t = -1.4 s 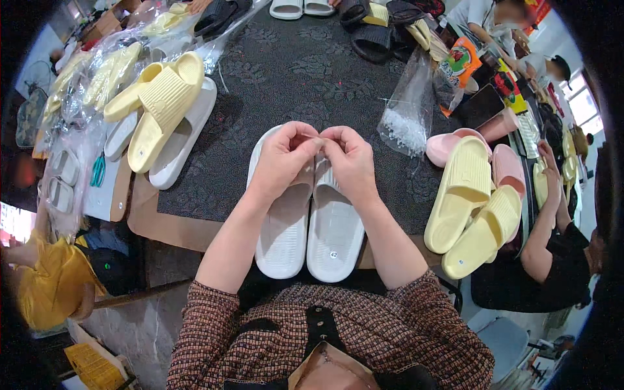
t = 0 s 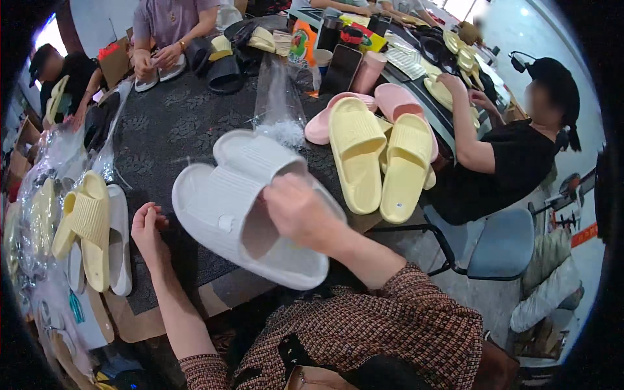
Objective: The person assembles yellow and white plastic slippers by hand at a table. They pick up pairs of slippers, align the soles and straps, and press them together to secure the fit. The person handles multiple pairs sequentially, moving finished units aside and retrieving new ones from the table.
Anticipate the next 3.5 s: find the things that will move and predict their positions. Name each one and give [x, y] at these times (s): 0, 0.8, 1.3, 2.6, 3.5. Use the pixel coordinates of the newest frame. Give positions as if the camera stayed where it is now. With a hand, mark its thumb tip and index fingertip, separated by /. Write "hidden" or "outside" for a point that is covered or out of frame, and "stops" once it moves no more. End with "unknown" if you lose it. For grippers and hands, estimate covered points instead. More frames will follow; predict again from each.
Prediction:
pair of gray-white slippers: [253, 205] [406, 108] stops
pair of yellow slippers: [87, 227] [87, 227] [87, 227] [98, 208] [186, 251]
left hand: [150, 207]/[153, 204] [161, 206]/[163, 201] [148, 206]/[148, 202] [79, 203]/[79, 196] [298, 197]/[287, 168]
right hand: [274, 204]/[274, 201] [381, 107]/[376, 101] [218, 234]/[212, 230] [220, 225]/[212, 224] [242, 67]/[237, 64]

